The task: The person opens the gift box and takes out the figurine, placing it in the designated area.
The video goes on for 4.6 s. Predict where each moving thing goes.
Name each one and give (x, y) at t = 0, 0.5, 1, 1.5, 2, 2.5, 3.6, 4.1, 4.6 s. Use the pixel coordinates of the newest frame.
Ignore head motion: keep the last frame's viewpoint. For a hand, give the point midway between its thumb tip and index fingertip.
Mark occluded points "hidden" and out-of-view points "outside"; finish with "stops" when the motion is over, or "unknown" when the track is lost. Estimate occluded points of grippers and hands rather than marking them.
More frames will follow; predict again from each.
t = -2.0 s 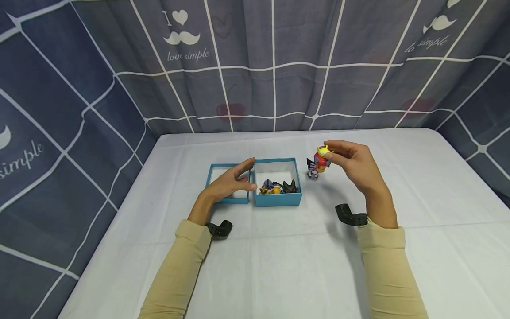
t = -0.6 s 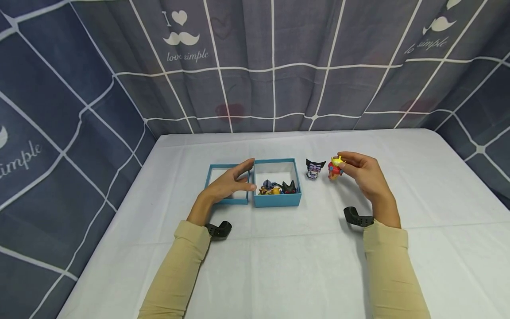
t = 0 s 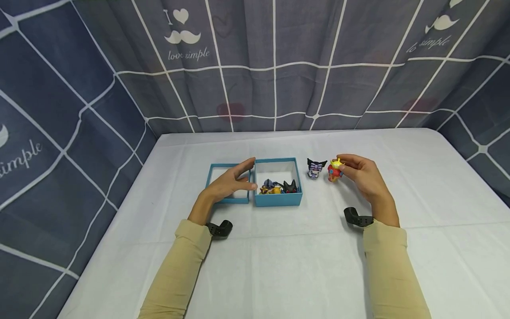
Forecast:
right hand: (337, 162) (337, 161) (337, 162) (339, 161) (344, 148) (297, 159) (263, 178) (263, 184) (261, 179)

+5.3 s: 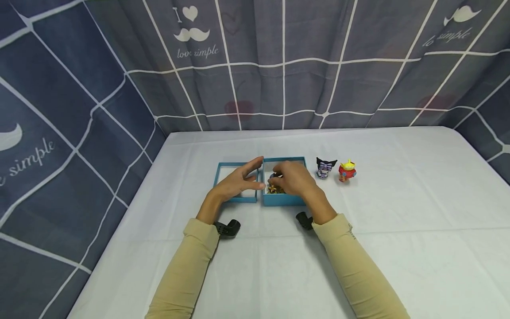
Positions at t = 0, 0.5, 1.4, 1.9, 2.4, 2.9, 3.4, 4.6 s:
small blue-gray figurine: (274, 178) (273, 179) (271, 178) (270, 174) (272, 170) (280, 166) (294, 159) (340, 156)
right hand: (269, 179) (269, 180) (267, 176) (269, 173) (270, 169) (280, 165) (296, 159) (344, 155)

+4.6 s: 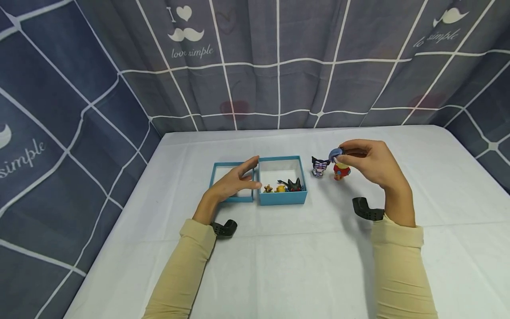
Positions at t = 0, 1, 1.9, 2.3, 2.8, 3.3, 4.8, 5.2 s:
small blue-gray figurine: (335, 155) (359, 167) (353, 175) stops
right hand: (339, 154) (363, 164) (356, 173) (360, 168) (358, 154) (323, 155) (292, 175) (297, 175)

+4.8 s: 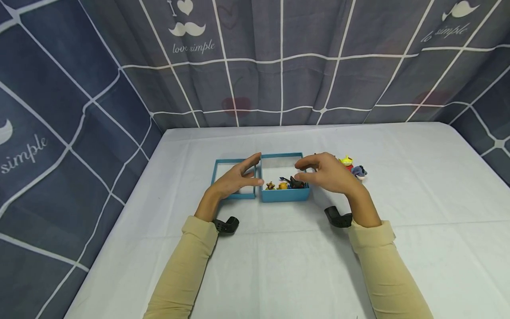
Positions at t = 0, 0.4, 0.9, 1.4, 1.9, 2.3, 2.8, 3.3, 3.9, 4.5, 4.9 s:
black cat figurine with yellow base: (296, 183) (296, 183) (296, 183) (294, 179) (294, 177) (294, 175) (294, 175) (296, 173) (298, 170) (301, 168) (308, 168)
right hand: (295, 173) (300, 173) (292, 181) (288, 184) (289, 178) (289, 177) (289, 177) (291, 176) (294, 171) (299, 169) (305, 170)

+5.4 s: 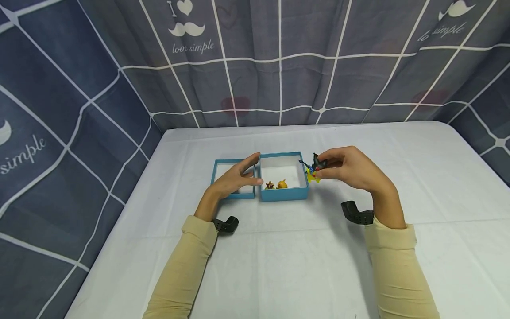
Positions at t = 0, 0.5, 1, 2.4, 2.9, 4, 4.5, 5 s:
black cat figurine with yellow base: (316, 168) (321, 175) (322, 181) (319, 181) (325, 177) stops
right hand: (315, 170) (324, 179) (325, 183) (320, 181) (319, 168) (281, 178) (277, 181) (277, 181)

